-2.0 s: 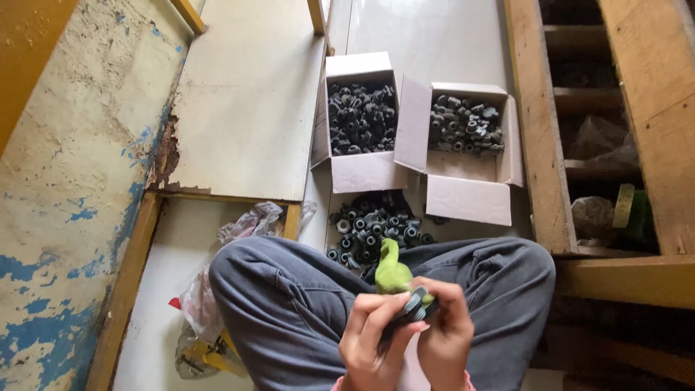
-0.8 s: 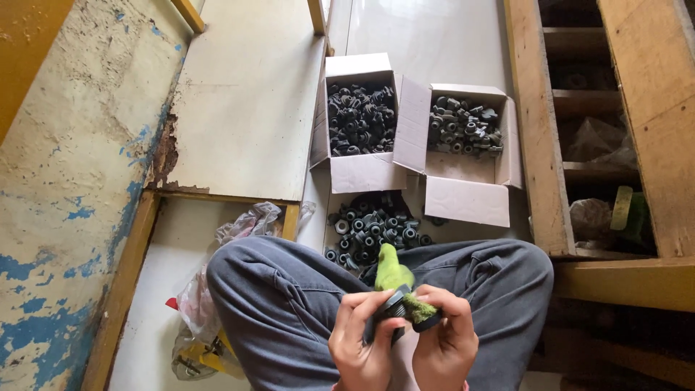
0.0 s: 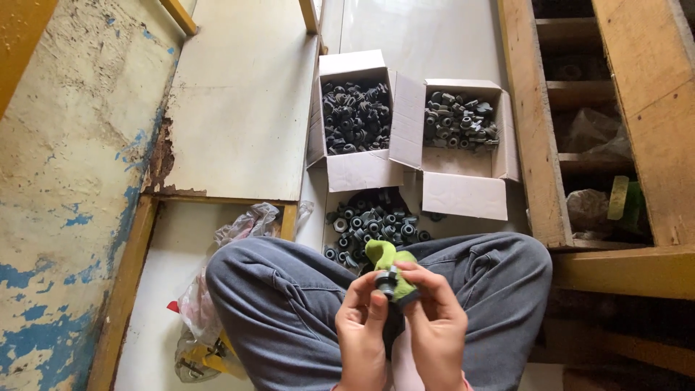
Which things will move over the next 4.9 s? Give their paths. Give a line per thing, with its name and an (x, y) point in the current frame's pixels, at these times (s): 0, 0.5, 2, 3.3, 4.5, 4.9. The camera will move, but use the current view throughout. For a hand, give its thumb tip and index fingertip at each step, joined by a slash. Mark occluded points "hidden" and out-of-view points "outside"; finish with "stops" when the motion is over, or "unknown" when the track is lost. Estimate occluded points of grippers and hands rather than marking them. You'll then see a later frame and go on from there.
green cloth with dark cuff: (395, 269) (386, 276) (390, 271) (389, 265) (415, 275) (387, 269)
dark gray threaded plastic knob: (386, 282) (377, 297) (394, 294) (386, 294) (391, 285) (398, 299)
left hand: (379, 297)/(382, 277) (375, 301)/(380, 275) (400, 311)/(393, 292) (390, 305)/(375, 289) (390, 300)/(379, 266) (397, 305)/(393, 299)
right hand: (406, 292)/(405, 277) (399, 301)/(398, 299) (420, 286)/(417, 282) (403, 292)/(390, 268) (451, 296)/(453, 282) (412, 281)/(411, 277)

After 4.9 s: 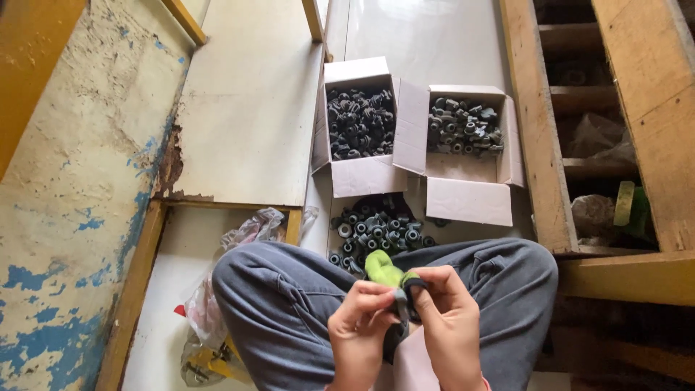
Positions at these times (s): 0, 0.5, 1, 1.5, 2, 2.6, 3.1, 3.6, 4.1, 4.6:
green cloth with dark cuff: (389, 273) (389, 272) (388, 270) (392, 269) (402, 277) (385, 272) (383, 273) (386, 270) (394, 283) (398, 279)
dark gray threaded plastic knob: (400, 303) (391, 288) (390, 287) (390, 279) (389, 287) (388, 297) (382, 297) (396, 294) (382, 276) hidden
left hand: (399, 308)/(394, 302) (381, 293)/(388, 292) (388, 301)/(382, 276) (388, 293)/(377, 264) (373, 295)/(377, 285) (381, 307)/(392, 319) (373, 300)/(380, 306) (383, 295)/(391, 300) (364, 278)/(370, 276) (380, 255)/(368, 241)
right hand: (413, 285)/(412, 281) (411, 296)/(414, 291) (409, 298)/(410, 291) (409, 294)/(412, 279) (424, 285)/(422, 278) (404, 293)/(405, 287) (401, 310)/(398, 306) (408, 305)/(418, 299) (411, 290)/(404, 277) (416, 255)/(412, 253)

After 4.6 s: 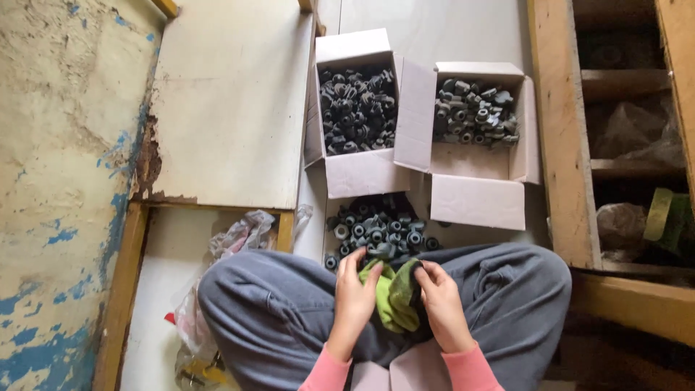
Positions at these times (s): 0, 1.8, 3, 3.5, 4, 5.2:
green cloth with dark cuff: (396, 293) (434, 255) (408, 321) (405, 339) (393, 312) (410, 328)
dark gray threaded plastic knob: hidden (431, 225) (412, 331) (407, 321) hidden hidden
left hand: (378, 267)/(364, 250) (420, 221)/(411, 228) (391, 326)/(390, 321) (395, 332)/(388, 284) (403, 334)/(408, 336) (405, 328)/(405, 311)
right hand: (417, 268)/(413, 264) (452, 296)/(443, 278) (439, 333)/(430, 330) (424, 340)/(425, 335) (416, 327)/(424, 293) (419, 330)/(426, 329)

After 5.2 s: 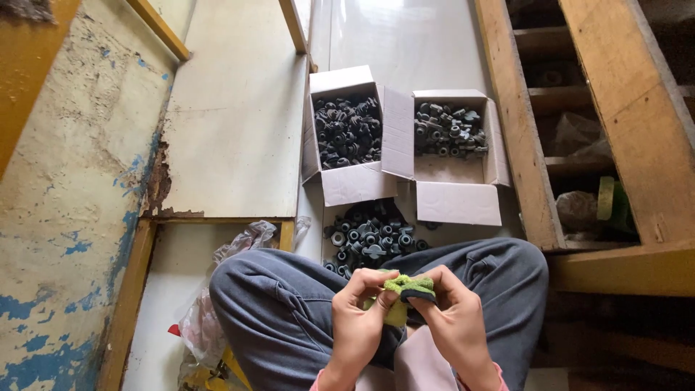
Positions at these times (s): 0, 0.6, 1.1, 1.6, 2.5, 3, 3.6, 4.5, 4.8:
green cloth with dark cuff: (402, 291) (384, 294) (401, 282) (386, 275) (395, 278) (398, 276) (393, 278) (382, 280) (387, 283)
dark gray threaded plastic knob: hidden (400, 288) (384, 287) (375, 290) (397, 303) (394, 298) (384, 291) (382, 303) (379, 298)
left hand: (397, 288)/(396, 276) (401, 309)/(392, 269) (394, 302)/(371, 280) (377, 299)/(370, 281) (391, 311)/(401, 292) (394, 311)/(359, 258) (383, 301)/(383, 267) (380, 306)/(390, 282) (379, 304)/(380, 287)
right hand: (410, 294)/(415, 292) (413, 287)/(401, 286) (406, 300)/(406, 284) (390, 294)/(384, 269) (414, 295)/(416, 292) (409, 288)/(406, 282) (401, 299)/(404, 289) (399, 306)/(400, 292) (401, 319)/(398, 296)

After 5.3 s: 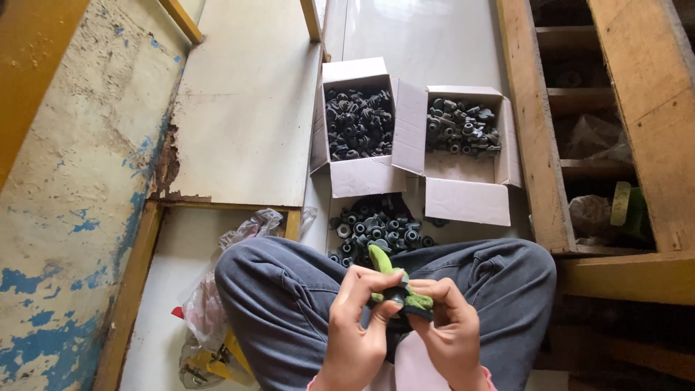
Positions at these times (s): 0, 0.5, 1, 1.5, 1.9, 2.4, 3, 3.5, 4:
green cloth with dark cuff: (399, 282) (404, 273) (415, 281) (391, 276) (388, 270) (405, 283) (408, 278) (391, 279) (395, 282)
dark gray threaded plastic knob: (395, 294) (401, 295) (394, 299) (388, 300) (397, 293) (420, 299) (398, 303) (386, 306) (392, 307)
left hand: (395, 296)/(401, 278) (406, 307)/(381, 269) (392, 309)/(388, 281) (392, 312)/(381, 299) (390, 312)/(396, 285) (380, 305)/(374, 283) (402, 318)/(377, 287) (395, 318)/(376, 292) (396, 321)/(381, 287)
right hand: (407, 310)/(415, 295) (419, 305)/(430, 296) (428, 305)/(436, 289) (406, 312)/(404, 296) (409, 308)/(398, 278) (438, 295)/(427, 281) (435, 298)/(436, 291) (413, 307)/(401, 294) (414, 310)/(419, 305)

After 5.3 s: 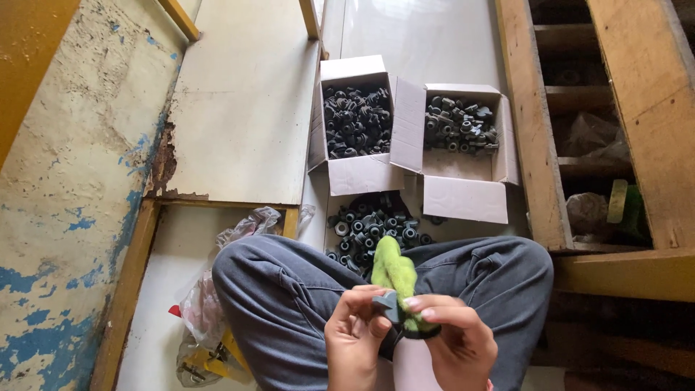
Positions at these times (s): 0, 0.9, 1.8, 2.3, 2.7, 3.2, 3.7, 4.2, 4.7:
dark gray threaded plastic knob: (387, 306) (389, 306) (384, 291) (396, 304) (391, 294) (392, 303) (383, 304) (385, 305) (390, 297)
left hand: (386, 319)/(381, 298) (391, 322)/(392, 313) (375, 303)/(373, 299) (389, 312)/(384, 300) (385, 308)/(374, 299) (399, 314)/(383, 299) (389, 314)/(383, 294) (388, 312)/(382, 301) (389, 328)/(395, 327)
right hand: (420, 322)/(425, 319) (416, 304)/(403, 290) (395, 318)/(398, 306) (415, 304)/(422, 297) (428, 307)/(427, 287) (409, 308)/(408, 293) (395, 318)/(395, 312) (399, 302)/(400, 295) (395, 292)/(398, 291)

